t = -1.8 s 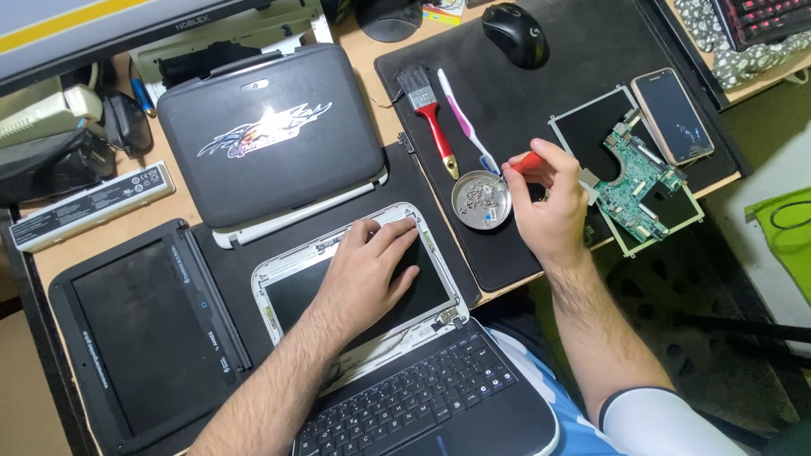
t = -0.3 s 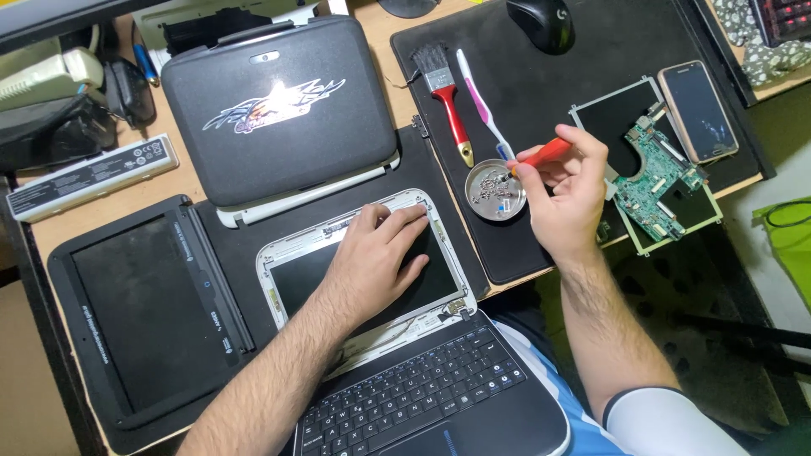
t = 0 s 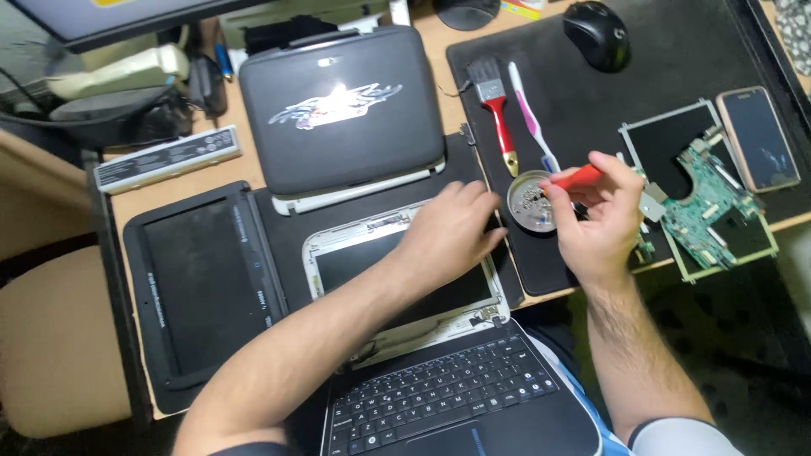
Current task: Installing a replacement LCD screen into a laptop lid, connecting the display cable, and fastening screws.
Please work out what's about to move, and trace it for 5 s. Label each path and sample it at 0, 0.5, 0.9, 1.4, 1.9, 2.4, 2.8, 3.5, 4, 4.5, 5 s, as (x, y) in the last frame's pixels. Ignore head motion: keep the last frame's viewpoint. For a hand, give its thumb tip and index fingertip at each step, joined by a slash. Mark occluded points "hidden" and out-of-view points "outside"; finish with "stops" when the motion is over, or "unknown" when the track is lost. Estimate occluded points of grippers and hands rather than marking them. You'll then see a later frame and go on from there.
red and orange screwdriver: (573, 179) (574, 183) (595, 183) (602, 183) (599, 182) (599, 181) (590, 186) (587, 195) (585, 194) (585, 196) (597, 191)
left hand: (498, 235)/(492, 210) (526, 211)/(524, 203) (529, 213)/(526, 204) (529, 208)/(530, 199) (531, 209)/(535, 199) (530, 209)/(533, 202) (533, 209)/(538, 201) (532, 209)/(533, 201) (531, 212)/(532, 203) (530, 212)/(529, 204) (528, 212)/(535, 197)
right hand: (551, 183)/(599, 151) (549, 184)/(596, 157) (568, 183)/(624, 157) (574, 186)/(635, 160) (572, 183)/(633, 156) (568, 183)/(630, 154) (560, 190)/(619, 163) (558, 195)/(614, 172) (555, 195)/(613, 173) (555, 195)/(614, 175) (566, 191)/(631, 170)

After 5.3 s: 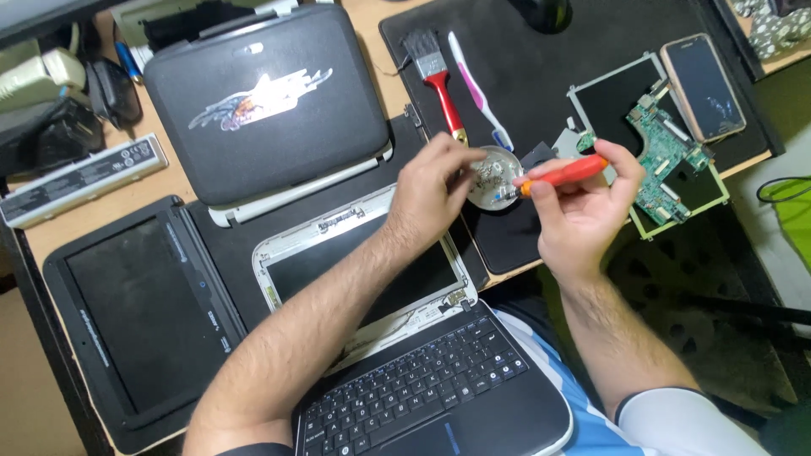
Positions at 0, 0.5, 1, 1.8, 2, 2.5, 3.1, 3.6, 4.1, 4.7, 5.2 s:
red and orange screwdriver: (563, 175) (499, 245) (346, 270) (274, 335) (274, 337) (270, 357) (261, 380) (260, 390) (270, 378) (251, 398) (261, 377)
tiny silver screw: hidden (453, 280) (338, 337) hidden hidden hidden hidden hidden hidden hidden hidden
left hand: (473, 170)/(487, 157) (382, 265)/(382, 259) (292, 387)/(294, 370) (296, 389)/(296, 373) (295, 386)/(297, 370) (296, 381)/(296, 371) (291, 381)/(292, 380) (295, 379)/(296, 383) (288, 380)/(291, 381) (292, 382)/(292, 387) (292, 379)/(295, 381)
right hand: (532, 178)/(601, 142) (477, 260)/(526, 215) (351, 294)/(341, 235) (282, 348)/(256, 313) (282, 349)/(257, 315) (278, 363)/(247, 350) (281, 390)/(244, 402) (270, 403)/(242, 414) (282, 388)/(254, 397) (266, 415)/(238, 423) (274, 388)/(244, 397)

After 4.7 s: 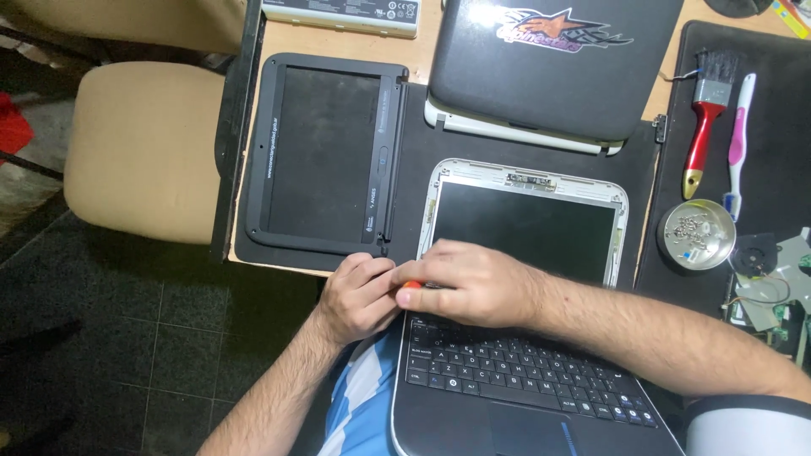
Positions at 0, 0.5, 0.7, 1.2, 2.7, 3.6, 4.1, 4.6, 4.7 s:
red and orange screwdriver: (411, 285) (417, 273) (419, 270) (429, 282) (703, 284) (789, 271) (783, 262) (778, 256) (797, 266)
left hand: (414, 291)/(403, 294) (415, 289)/(409, 292) (417, 289)/(412, 288) (416, 294)/(412, 290) (507, 233)/(507, 233) (562, 242)/(565, 238) (559, 242)/(558, 240) (561, 243)/(558, 241) (568, 243)/(566, 242)
right hand: (415, 307)/(390, 298) (418, 288)/(399, 279) (425, 291)/(408, 280) (438, 303)/(409, 292) (685, 289)/(744, 258) (759, 262)/outside (752, 256)/outside (750, 251)/outside (766, 258)/outside

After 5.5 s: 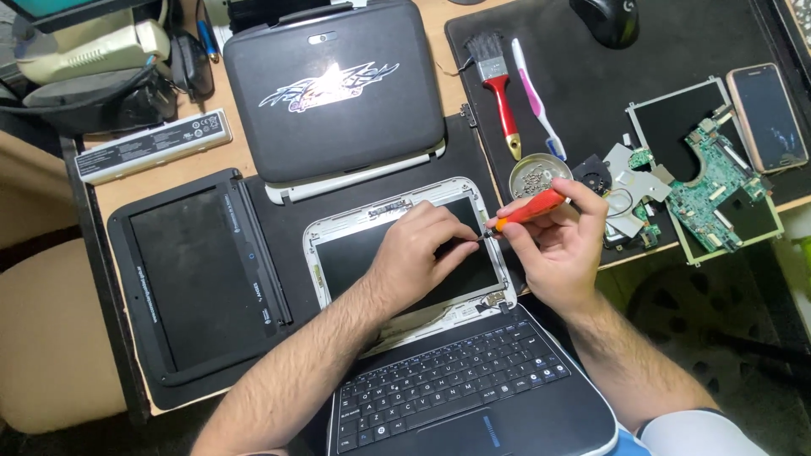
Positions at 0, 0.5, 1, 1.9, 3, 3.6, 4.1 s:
red and orange screwdriver: (528, 210) (528, 217) (526, 221) (550, 261) (535, 270) (519, 278) (517, 281)
left hand: (478, 243)/(475, 238) (475, 244)/(471, 238) (476, 244)/(472, 238) (485, 291)/(494, 285) (478, 293)/(496, 285) stops
right hand: (507, 224)/(560, 176) (503, 232)/(561, 189) (501, 236)/(557, 196) (528, 270)/(575, 241) (518, 275)/(541, 259) (511, 281)/(522, 274) (509, 287)/(518, 280)

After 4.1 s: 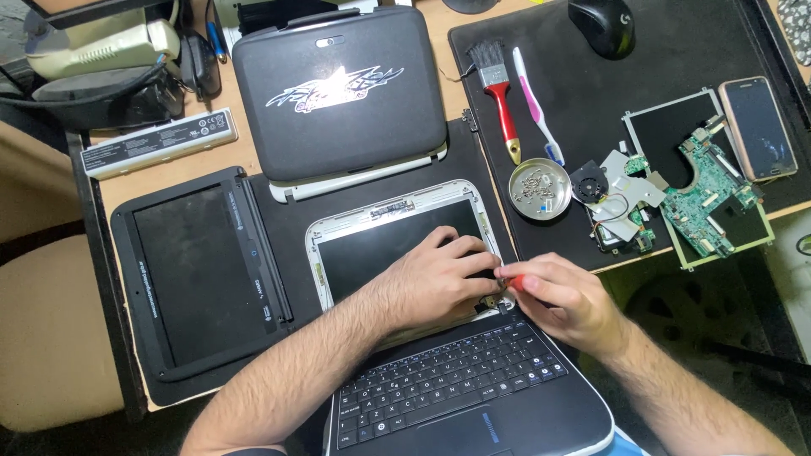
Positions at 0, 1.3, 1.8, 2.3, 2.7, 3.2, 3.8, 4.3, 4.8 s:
red and orange screwdriver: (514, 281) (515, 280) (525, 283) (521, 283) (517, 283) (520, 281) (589, 231) (586, 186) (579, 186)
left hand: (476, 295)/(489, 287) (486, 286)/(479, 281) (492, 291)/(470, 285) (484, 291)/(473, 284) (484, 293)/(470, 286) (484, 294)/(464, 290) (484, 288)/(486, 283) stops
right hand: (506, 288)/(516, 280) (510, 283)/(519, 278) (511, 285)/(531, 279) (507, 285)/(529, 278) (508, 286)/(526, 278) (506, 286)/(529, 273) (568, 231)/(618, 210) (569, 187)/(610, 173) (563, 188)/(601, 175)

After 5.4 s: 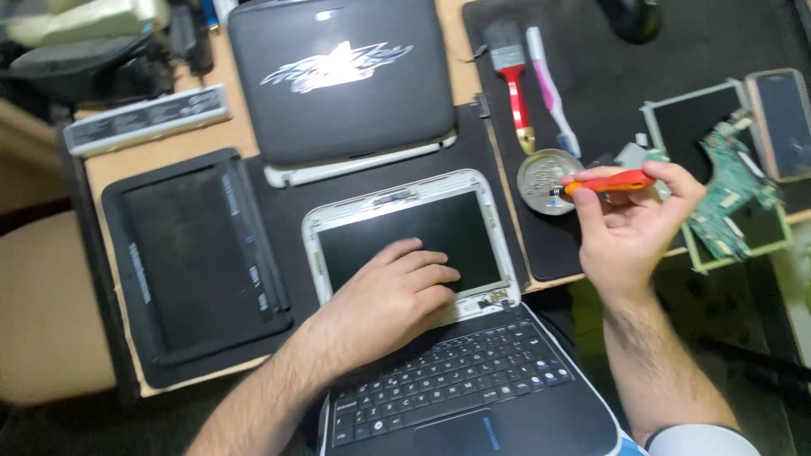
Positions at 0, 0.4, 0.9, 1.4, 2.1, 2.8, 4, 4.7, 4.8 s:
red and orange screwdriver: (606, 184) (414, 184) (314, 176) (314, 185) stops
tiny silver screw: hidden (375, 240) (304, 239) stops
left hand: (456, 314)/(451, 293) (329, 277)/(309, 305) (321, 267)/(316, 253) (323, 268)/(313, 253) (324, 268)/(310, 252) (309, 241)/(306, 240) (311, 241)/(303, 243) (312, 260)/(309, 254) (313, 261)/(310, 252)
right hand: (580, 187)/(644, 172) (407, 205)/(424, 149) (308, 197)/(298, 148) (315, 208)/(298, 158) (314, 211)/(296, 164) stops

